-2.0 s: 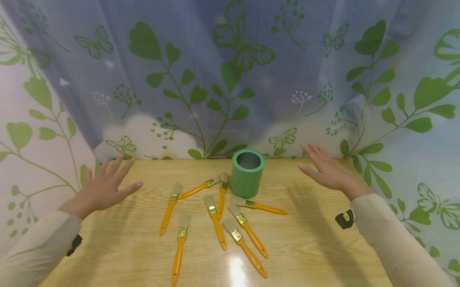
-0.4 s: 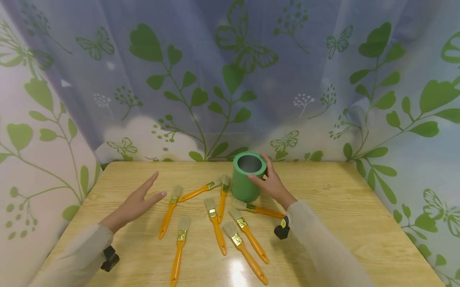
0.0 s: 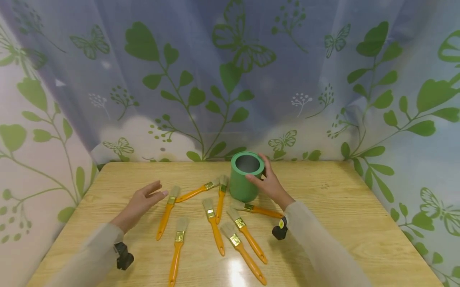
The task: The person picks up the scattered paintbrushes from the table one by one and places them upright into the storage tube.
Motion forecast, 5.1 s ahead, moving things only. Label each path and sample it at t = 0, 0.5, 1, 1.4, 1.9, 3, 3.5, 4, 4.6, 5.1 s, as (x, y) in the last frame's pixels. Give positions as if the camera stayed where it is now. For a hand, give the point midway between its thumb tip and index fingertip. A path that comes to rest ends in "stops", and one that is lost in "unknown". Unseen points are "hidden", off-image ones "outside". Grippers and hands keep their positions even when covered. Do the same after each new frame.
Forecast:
orange-handled paintbrush: (167, 213) (167, 213) (167, 213) (166, 213) (157, 207) (182, 158) (202, 147) (224, 145) (236, 159) (239, 167)
left hand: (167, 184) (173, 194) (176, 198) (174, 199) (164, 189) (178, 151) (198, 142) (220, 142) (232, 153) (229, 156)

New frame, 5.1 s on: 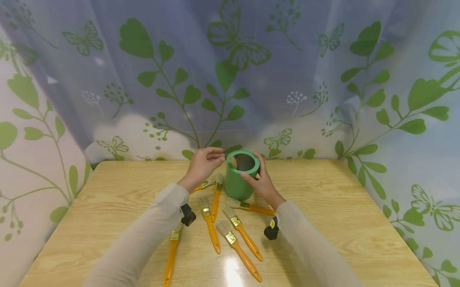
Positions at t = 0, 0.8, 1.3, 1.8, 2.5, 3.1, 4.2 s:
orange-handled paintbrush: (198, 188) (198, 188) (198, 188) (203, 185) (197, 185) (190, 176) (190, 151)
left hand: (225, 154) (202, 162) (201, 176) (205, 182) (202, 184) (195, 174) (195, 142)

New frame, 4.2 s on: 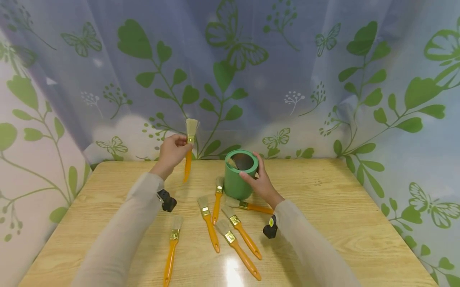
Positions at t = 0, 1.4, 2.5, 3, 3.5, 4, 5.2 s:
orange-handled paintbrush: (189, 151) (225, 144) (235, 163) stops
orange-handled paintbrush: (218, 201) (218, 201) (218, 201) (218, 201) (218, 201) (217, 200) (210, 195)
left hand: (194, 142) (224, 140) (221, 148) (212, 159) (215, 176) (218, 185) (215, 182)

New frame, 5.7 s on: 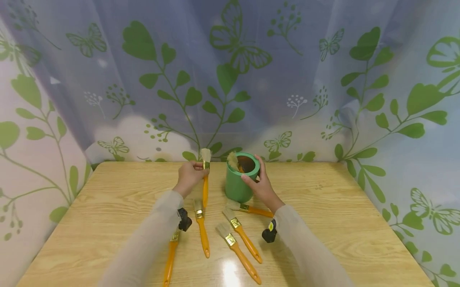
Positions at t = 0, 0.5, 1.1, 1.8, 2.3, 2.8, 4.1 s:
orange-handled paintbrush: (206, 179) (203, 161) (206, 146) (219, 141) (231, 149) (236, 159) (237, 163)
left hand: (209, 168) (204, 150) (205, 138) (216, 136) (227, 144) (233, 150) (186, 186)

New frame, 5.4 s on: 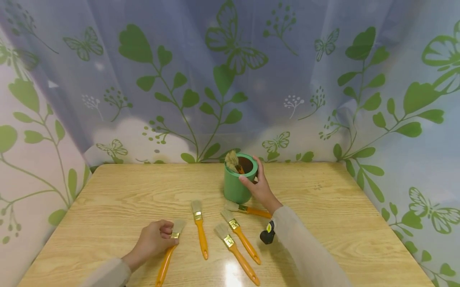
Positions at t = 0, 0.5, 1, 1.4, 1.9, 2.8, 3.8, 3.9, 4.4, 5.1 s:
orange-handled paintbrush: (168, 254) (167, 254) (167, 245) (172, 224) (184, 196) (207, 156) (233, 162) (235, 165) (250, 167) (250, 167)
left hand: (179, 230) (179, 234) (179, 222) (177, 202) (183, 182) (203, 150) (231, 157) (231, 158) (223, 161) (195, 189)

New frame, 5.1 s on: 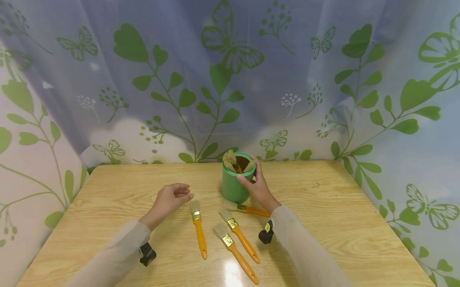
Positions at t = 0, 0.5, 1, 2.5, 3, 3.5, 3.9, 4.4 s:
orange-handled paintbrush: (199, 230) (199, 230) (199, 229) (188, 215) (186, 198) (192, 180) (201, 163) (215, 149)
left hand: (193, 189) (191, 205) (197, 210) (195, 193) (190, 177) (192, 164) (198, 150) (209, 140)

